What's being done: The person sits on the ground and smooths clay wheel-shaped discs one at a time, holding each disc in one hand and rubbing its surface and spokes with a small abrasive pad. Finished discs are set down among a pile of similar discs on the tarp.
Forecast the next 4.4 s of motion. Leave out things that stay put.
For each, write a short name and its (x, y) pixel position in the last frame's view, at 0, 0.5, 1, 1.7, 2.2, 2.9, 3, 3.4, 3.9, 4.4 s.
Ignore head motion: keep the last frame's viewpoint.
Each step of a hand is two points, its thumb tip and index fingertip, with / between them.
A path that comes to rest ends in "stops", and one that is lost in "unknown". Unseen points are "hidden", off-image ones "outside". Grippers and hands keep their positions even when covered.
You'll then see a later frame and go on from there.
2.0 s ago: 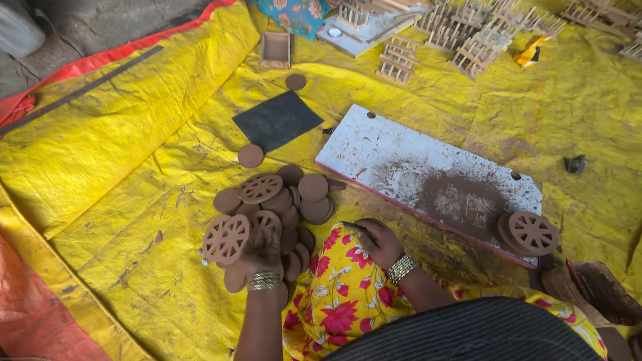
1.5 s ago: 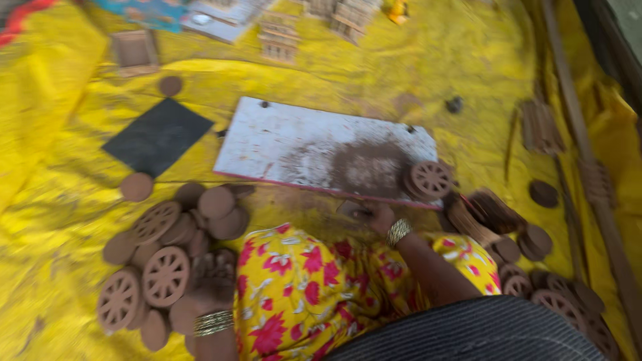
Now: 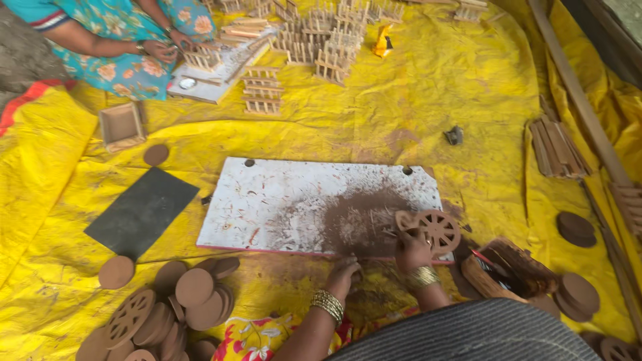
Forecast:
small grey abrasive pad: (404, 221) (361, 245) (332, 274) (345, 263) (339, 264) hidden hidden hidden hidden hidden
spoked clay wheel: (436, 232) (350, 271) (335, 261) (338, 269) (337, 271) (342, 285) (344, 278) (331, 266) (341, 268) (341, 271)
left hand: (356, 258)/(356, 253) (325, 254)/(352, 254) (309, 251)/(333, 249) (326, 253)/(344, 255) (322, 254)/(339, 258) (321, 259)/(348, 263) (326, 257)/(349, 258) (309, 251)/(329, 252) (319, 255)/(339, 251) (319, 259)/(337, 256)
right hand: (401, 238)/(398, 230) (369, 250)/(368, 248) (340, 276)/(334, 261) (350, 285)/(351, 254) (351, 293)/(347, 261) (349, 283)/(350, 252) (351, 276)/(354, 246) (336, 296)/(325, 267) (337, 281)/(336, 250) (341, 282)/(336, 250)

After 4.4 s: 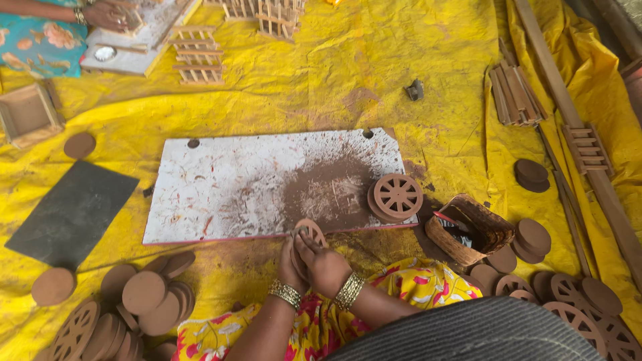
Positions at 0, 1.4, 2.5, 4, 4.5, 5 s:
spoked clay wheel: (308, 248) (293, 240) (293, 242) hidden (319, 240) (319, 240)
left hand: (288, 235)/(306, 229) (276, 229)/(289, 220) (273, 232)/(290, 223) (312, 245)/(310, 247) (320, 260)/(314, 257) (320, 251)/(317, 244)
right hand: (311, 256)/(302, 225) (308, 273)/(311, 238) (312, 270)/(306, 235) (320, 271)/(307, 229) (324, 232)/(323, 226) (318, 237)/(311, 218)

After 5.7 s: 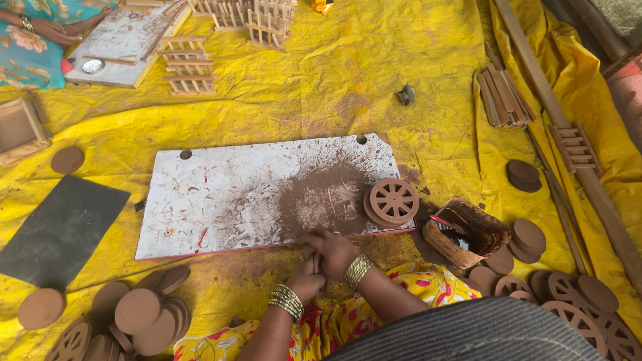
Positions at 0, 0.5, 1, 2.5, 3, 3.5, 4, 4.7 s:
small grey abrasive pad: hidden hidden (315, 238) (300, 259) (308, 251) (329, 235) (315, 241) (329, 236)
spoked clay wheel: (316, 263) (316, 264) (291, 242) (299, 250) (303, 250) (308, 253) stops
left hand: (322, 280)/(327, 269) (308, 266)/(318, 247) (282, 256)/(274, 234) (278, 242)/(297, 236) (282, 241)/(299, 236) (284, 242)/(296, 237) (285, 236)/(298, 233) (285, 243)/(297, 239)
right hand: (320, 259)/(305, 238) (319, 249)/(310, 223) (314, 250)/(317, 217) (304, 262)/(298, 254) (307, 258)/(306, 252) (322, 243)/(332, 240) (315, 253)/(319, 244) (323, 245)/(330, 238)

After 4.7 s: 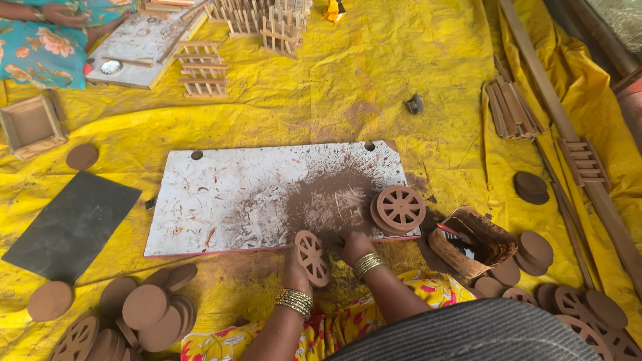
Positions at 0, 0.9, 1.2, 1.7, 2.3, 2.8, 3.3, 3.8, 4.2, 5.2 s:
small grey abrasive pad: (334, 241) (335, 236) (312, 258) (326, 246) (321, 252) (310, 266) (310, 260) (322, 245) stops
spoked clay wheel: (312, 258) (317, 261) (312, 253) (312, 256) (312, 258) (312, 255) (316, 257) (330, 273) (324, 264) (311, 255)
left hand: (290, 246)/(301, 243) (296, 245)/(310, 242) (290, 244)/(306, 242) (288, 246)/(302, 242) (287, 246)/(300, 241) (288, 245)/(305, 239) (286, 248)/(309, 244) (304, 248)/(325, 249) (299, 246)/(316, 243) (289, 243)/(312, 239)
right hand: (327, 250)/(334, 243) (328, 243)/(338, 241) (315, 265)/(311, 258) (322, 262)/(323, 251) (325, 263)/(328, 256) (316, 275)/(314, 268) (317, 265)/(316, 258) (325, 250)/(335, 252) (326, 255)/(328, 252) (323, 254)/(327, 249)

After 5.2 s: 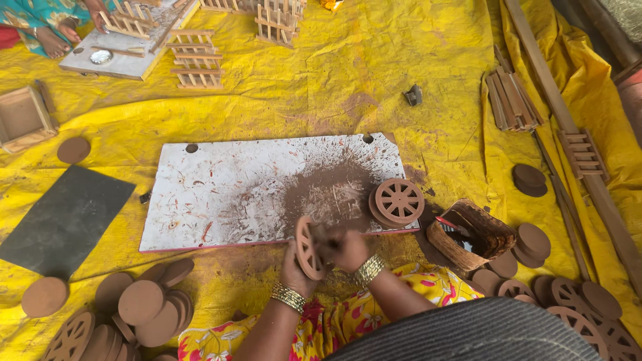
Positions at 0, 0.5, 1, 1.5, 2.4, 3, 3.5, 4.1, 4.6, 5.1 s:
small grey abrasive pad: (322, 239) (319, 243) (341, 235) (328, 293) (372, 264) (359, 283) (354, 237) hidden hidden (339, 230)
spoked clay wheel: (309, 248) (308, 237) (320, 240) (243, 256) outside outside hidden hidden hidden hidden
spoked clay wheel: (399, 201) (399, 201) (399, 201) (399, 201) (399, 201) (399, 201) (399, 201) (400, 200) (397, 201) (312, 226)
left hand: (287, 236)/(310, 232) (284, 230)/(306, 222) (299, 226)/(318, 218) (216, 234)/(220, 230) outside outside (277, 272)/(279, 256) (335, 232)/(334, 225) (330, 234)/(329, 230) (295, 225)/(310, 223)
right hand: (321, 247)/(325, 242) (325, 249)/(318, 243) (334, 237)/(335, 229) (337, 295)/(327, 295) (382, 266)/(373, 257) (369, 286)/(361, 280) (360, 243)/(361, 236) (373, 222)/(378, 209) (377, 221)/(377, 212) (343, 234)/(337, 231)

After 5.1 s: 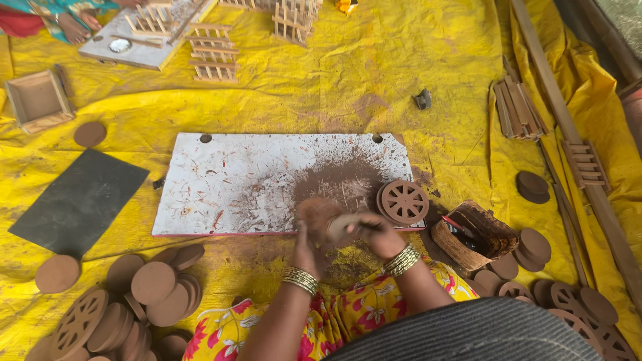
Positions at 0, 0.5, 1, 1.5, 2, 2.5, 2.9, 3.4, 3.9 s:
small grey abrasive pad: (344, 227) (307, 260) (314, 255) (320, 247) (345, 220) (342, 222) (339, 226) (328, 235) (312, 251)
spoked clay wheel: (319, 220) (309, 238) (324, 237) (325, 237) (329, 249) (323, 244) (316, 241) (309, 239) (300, 235)
left hand: (301, 219)/(315, 219) (289, 224)/(311, 223) (302, 232)/(325, 229) (303, 229)/(323, 225) (305, 233)/(326, 232) (299, 231)/(317, 226) (288, 233)/(309, 224) (280, 234)/(298, 224) (272, 233)/(292, 222)
right hand: (348, 230)/(343, 227) (323, 268)/(316, 260) (327, 248)/(326, 246) (326, 244)/(325, 241) (338, 228)/(343, 228) (336, 232)/(343, 225) (330, 237)/(337, 231) (327, 249)/(328, 244) (320, 260)/(321, 257)

